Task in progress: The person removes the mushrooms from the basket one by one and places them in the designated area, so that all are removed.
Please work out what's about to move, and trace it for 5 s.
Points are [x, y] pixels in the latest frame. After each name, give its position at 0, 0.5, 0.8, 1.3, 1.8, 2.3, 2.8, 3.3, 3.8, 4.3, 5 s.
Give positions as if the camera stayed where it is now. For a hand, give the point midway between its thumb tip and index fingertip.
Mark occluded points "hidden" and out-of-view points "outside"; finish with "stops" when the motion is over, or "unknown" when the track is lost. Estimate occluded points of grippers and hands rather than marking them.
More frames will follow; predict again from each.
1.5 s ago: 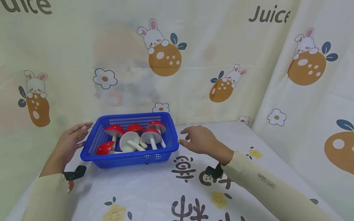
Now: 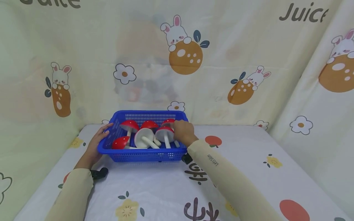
red-capped toy mushroom: [165, 134] [165, 133] [168, 124] [185, 113] [204, 116] [200, 126] [199, 129] [195, 129] stops
right hand: [179, 132] [181, 131] [185, 124] [201, 113] [215, 115] [210, 125] [210, 127] [201, 115] [186, 107] [159, 114] [145, 132]

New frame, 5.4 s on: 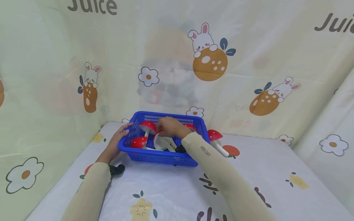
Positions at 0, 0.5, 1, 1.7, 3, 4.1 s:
red-capped toy mushroom: [162, 141] [167, 129] [182, 117] [229, 117] [229, 136] [229, 136]
right hand: [165, 134] [178, 122] [197, 113] [241, 115] [248, 133] [217, 114]

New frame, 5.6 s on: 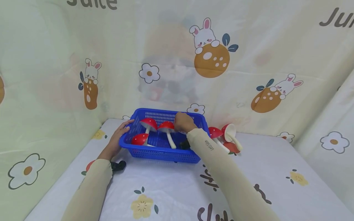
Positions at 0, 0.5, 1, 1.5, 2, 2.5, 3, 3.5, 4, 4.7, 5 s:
red-capped toy mushroom: [167, 129] [167, 128] [170, 118] [202, 107] [238, 113] [252, 131] [250, 135] [246, 136] stops
right hand: [181, 128] [181, 126] [184, 115] [214, 104] [249, 112] [262, 129] [260, 133] [262, 136] [241, 118] [202, 122] [192, 123]

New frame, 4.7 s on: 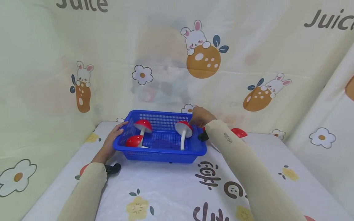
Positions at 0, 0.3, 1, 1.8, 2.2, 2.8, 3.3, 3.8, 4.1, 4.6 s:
red-capped toy mushroom: [184, 130] [180, 129] [164, 133] [162, 130] [162, 129] [179, 111] [213, 125] [213, 147] [212, 150] [217, 154]
right hand: [196, 122] [186, 123] [179, 127] [172, 128] [174, 126] [193, 110] [227, 125] [224, 147] [222, 151] [228, 156]

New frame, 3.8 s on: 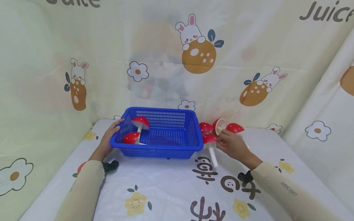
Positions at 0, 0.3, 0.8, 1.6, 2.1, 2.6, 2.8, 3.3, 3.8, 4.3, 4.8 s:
red-capped toy mushroom: [141, 123] [141, 123] [141, 123] [141, 123] [141, 123] [141, 123] [141, 123] [141, 123] [140, 126] [138, 126] [150, 113]
right hand: [221, 142] [219, 145] [224, 151] [200, 124] [166, 109] [158, 119] [157, 129] [158, 122] [151, 120] [150, 121] [162, 108]

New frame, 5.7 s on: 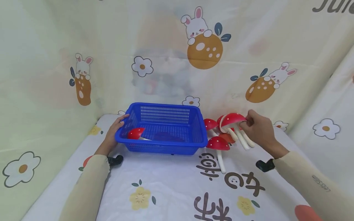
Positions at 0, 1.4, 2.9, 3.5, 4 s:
red-capped toy mushroom: [234, 123] [244, 148] [244, 148] [244, 148] hidden
red-capped toy mushroom: [137, 134] [137, 134] [137, 134] [137, 133] [151, 111]
right hand: [246, 122] [256, 152] [145, 132] [148, 128] [165, 109]

